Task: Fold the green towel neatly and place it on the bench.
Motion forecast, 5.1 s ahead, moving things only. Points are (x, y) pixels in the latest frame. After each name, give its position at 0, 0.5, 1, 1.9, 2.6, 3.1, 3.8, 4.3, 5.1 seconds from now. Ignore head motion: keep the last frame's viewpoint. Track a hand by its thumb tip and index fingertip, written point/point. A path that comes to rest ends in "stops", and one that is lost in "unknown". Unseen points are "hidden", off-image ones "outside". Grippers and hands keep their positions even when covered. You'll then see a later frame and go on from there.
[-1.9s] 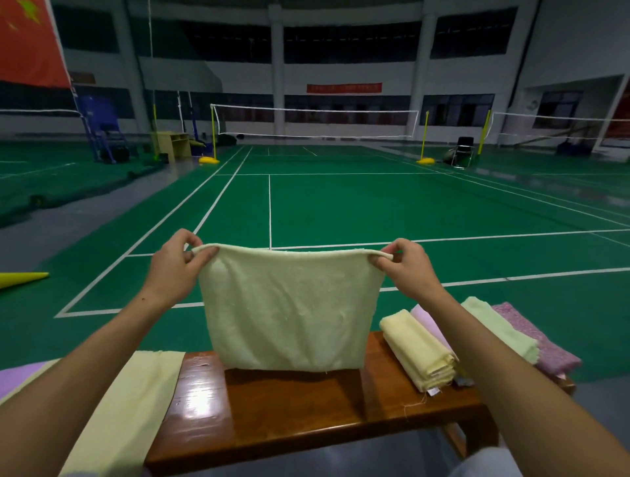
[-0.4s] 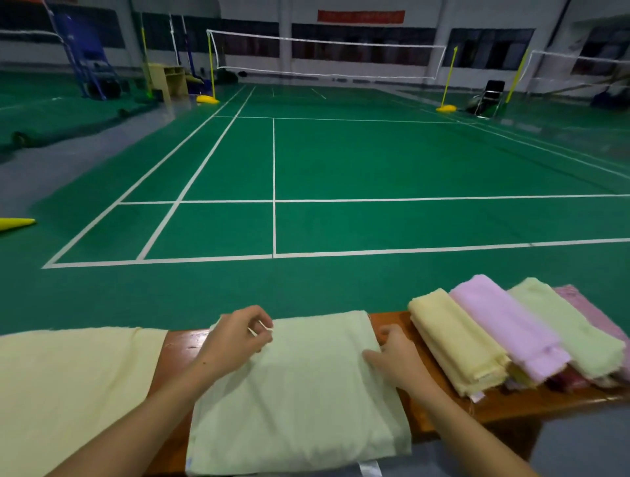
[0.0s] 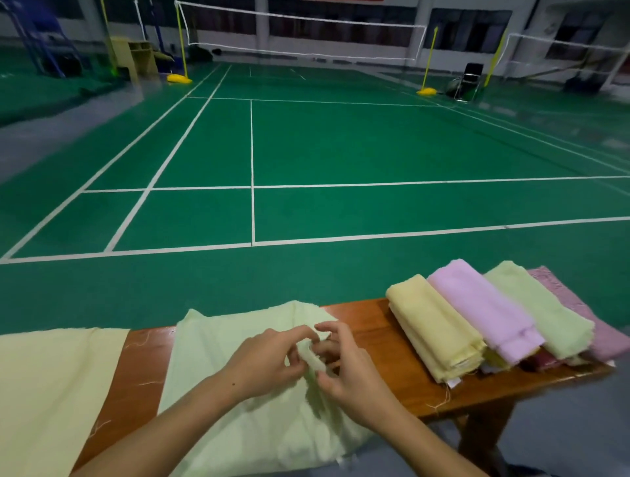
light green towel: (258, 393) (258, 402) (256, 394) (248, 392) (297, 301) (295, 366) (279, 380) (277, 395) (276, 392)
left hand: (306, 362)/(318, 342) (289, 368)/(285, 361) (281, 367)/(270, 354) (263, 338)/(241, 339) (223, 207)/(204, 176) (226, 226)/(219, 205) (236, 311)/(236, 297) (232, 414)/(235, 410) outside/(252, 455)
right hand: (311, 373)/(314, 330) (329, 392)/(324, 393) (306, 346)/(304, 346) (308, 327)/(304, 323) (328, 215)/(342, 216) (322, 238)/(337, 223) (312, 295)/(317, 283) (321, 399)/(311, 385) (309, 442)/(302, 414)

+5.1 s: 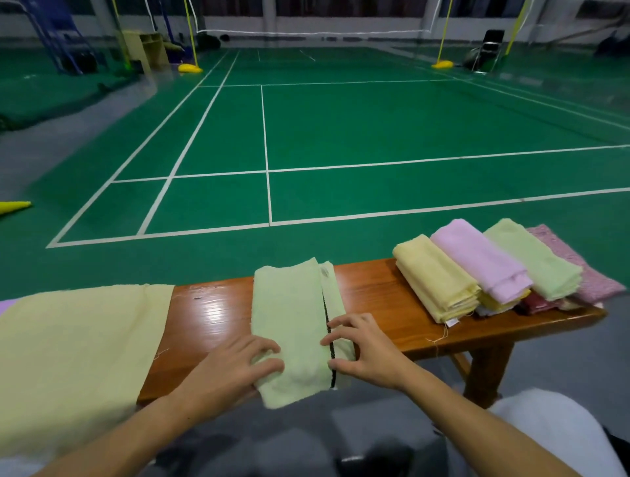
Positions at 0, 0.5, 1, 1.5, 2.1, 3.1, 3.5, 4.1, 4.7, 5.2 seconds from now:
light green towel: (298, 329) (299, 315) (299, 315) (295, 316) (289, 310) (286, 299) (285, 303) (289, 307) (285, 311) (289, 303)
left hand: (264, 393)/(281, 370) (278, 318)/(278, 322) (275, 298)/(276, 313) (271, 280)/(271, 302) (245, 276)/(236, 266) (270, 314)/(270, 311) (264, 315)/(266, 292) (257, 291)/(255, 288) (265, 298)/(254, 288) (272, 282)/(261, 280)
right hand: (327, 360)/(321, 342) (298, 381)/(303, 340) (317, 323)/(321, 333) (328, 327)/(317, 328) (333, 257)/(336, 257) (297, 338)/(296, 312) (303, 308)/(305, 302) (311, 286)/(319, 281) (305, 298)/(309, 283) (291, 312)/(300, 274)

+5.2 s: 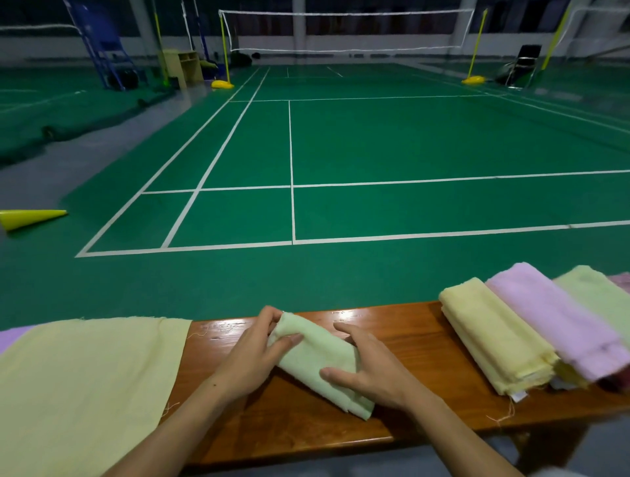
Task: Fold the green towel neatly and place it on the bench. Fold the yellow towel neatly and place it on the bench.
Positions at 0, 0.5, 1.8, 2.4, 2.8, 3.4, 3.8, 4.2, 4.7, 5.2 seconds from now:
light green towel: (320, 362) (347, 353) outside outside stops
yellow towel: (84, 393) (84, 393) (84, 393) (84, 393) (84, 393) (84, 393) (52, 421) (72, 426) (310, 400) (328, 397)
left hand: (300, 334)/(288, 330) (306, 322)/(296, 306) outside outside (363, 297)/(362, 296) (17, 409)/(20, 413) outside (11, 359)/(7, 346) (226, 352)/(228, 358) (265, 380)/(260, 366)
right hand: (322, 373)/(332, 321) (376, 354)/(377, 322) outside outside (406, 314)/(409, 311) (144, 397)/(159, 394) (143, 390)/(153, 400) (203, 347)/(210, 350) (388, 341)/(393, 335) (403, 360)/(401, 356)

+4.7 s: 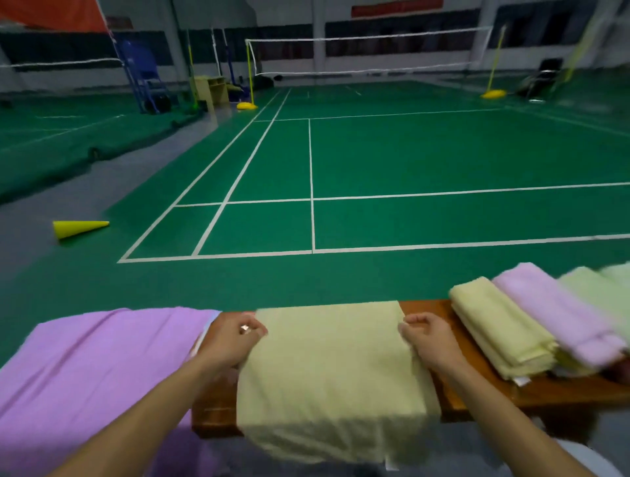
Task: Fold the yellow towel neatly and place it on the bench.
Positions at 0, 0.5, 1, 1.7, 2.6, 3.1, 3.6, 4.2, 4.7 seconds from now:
yellow towel: (333, 376) (352, 371) (350, 380) (361, 293) (346, 350) (337, 358) (347, 368) (336, 361) (330, 360)
left hand: (261, 333)/(263, 338) (294, 357)/(290, 346) (266, 312)/(266, 294) (246, 198)/(233, 200) (261, 253)/(255, 266) (268, 292)/(263, 291) (340, 337)/(342, 336) (342, 337)/(351, 336) (351, 370)/(332, 358)
right hand: (402, 328)/(406, 323) (415, 344)/(413, 341) (437, 308)/(438, 292) (467, 205)/(489, 209) (412, 260)/(424, 263) (394, 287)/(403, 279) (406, 344)/(421, 326) (380, 373)/(378, 352) (381, 344)/(380, 343)

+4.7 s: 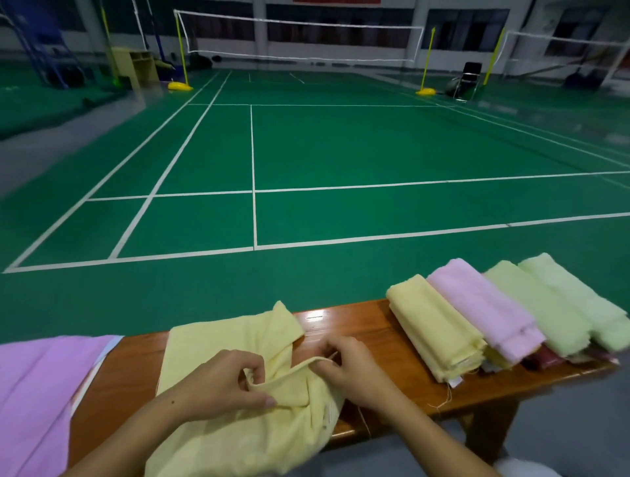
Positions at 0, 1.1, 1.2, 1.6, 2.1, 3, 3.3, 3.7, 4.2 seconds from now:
yellow towel: (246, 398) (238, 397) (239, 398) (241, 387) (257, 338) (276, 371) (278, 376) (275, 398) (270, 398)
left hand: (275, 401)/(255, 387) (248, 351)/(226, 350) (249, 342)/(227, 345) (239, 311)/(222, 309) (187, 235)/(179, 199) (231, 285)/(235, 280) (238, 299)/(238, 289) (239, 353)/(243, 347) (226, 435)/(236, 416)
right hand: (312, 362)/(310, 363) (296, 333)/(293, 331) (300, 325)/(298, 321) (310, 311)/(304, 298) (311, 243)/(319, 245) (295, 281)/(296, 282) (306, 289)/(305, 286) (307, 344)/(303, 339) (304, 423)/(302, 422)

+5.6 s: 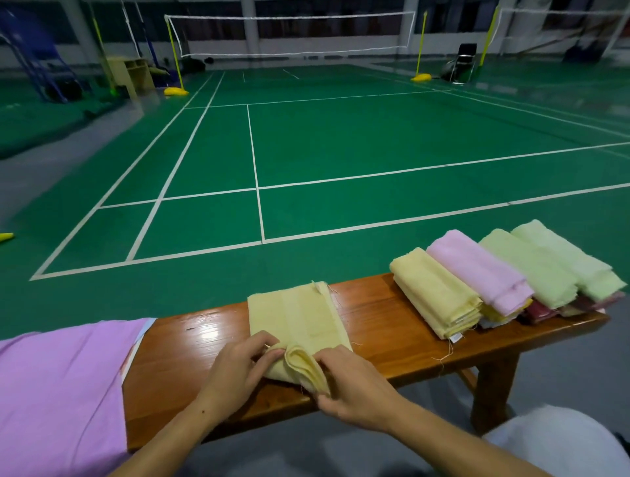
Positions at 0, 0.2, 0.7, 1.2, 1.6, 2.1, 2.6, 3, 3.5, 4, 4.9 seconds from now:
yellow towel: (297, 334) (298, 336) (302, 346) (301, 341) (296, 327) (295, 326) (291, 320) (298, 334) (294, 342) (292, 344) (308, 327)
left hand: (282, 350)/(279, 353) (278, 342)/(273, 351) (286, 349)/(280, 354) (263, 328)/(258, 332) (259, 305)/(248, 290) (285, 352)/(280, 332) (274, 337)/(271, 335) (271, 332)/(266, 326) (282, 337)/(279, 312) (273, 330)/(249, 336) (274, 305)/(266, 294)
right hand: (309, 397)/(307, 364) (322, 367)/(324, 362) (325, 377)/(322, 367) (339, 315)/(335, 306) (328, 281)/(333, 265) (313, 339)/(307, 319) (315, 344)/(312, 325) (324, 318)/(325, 306) (306, 332)/(304, 305) (306, 338)/(309, 312) (327, 333)/(320, 301)

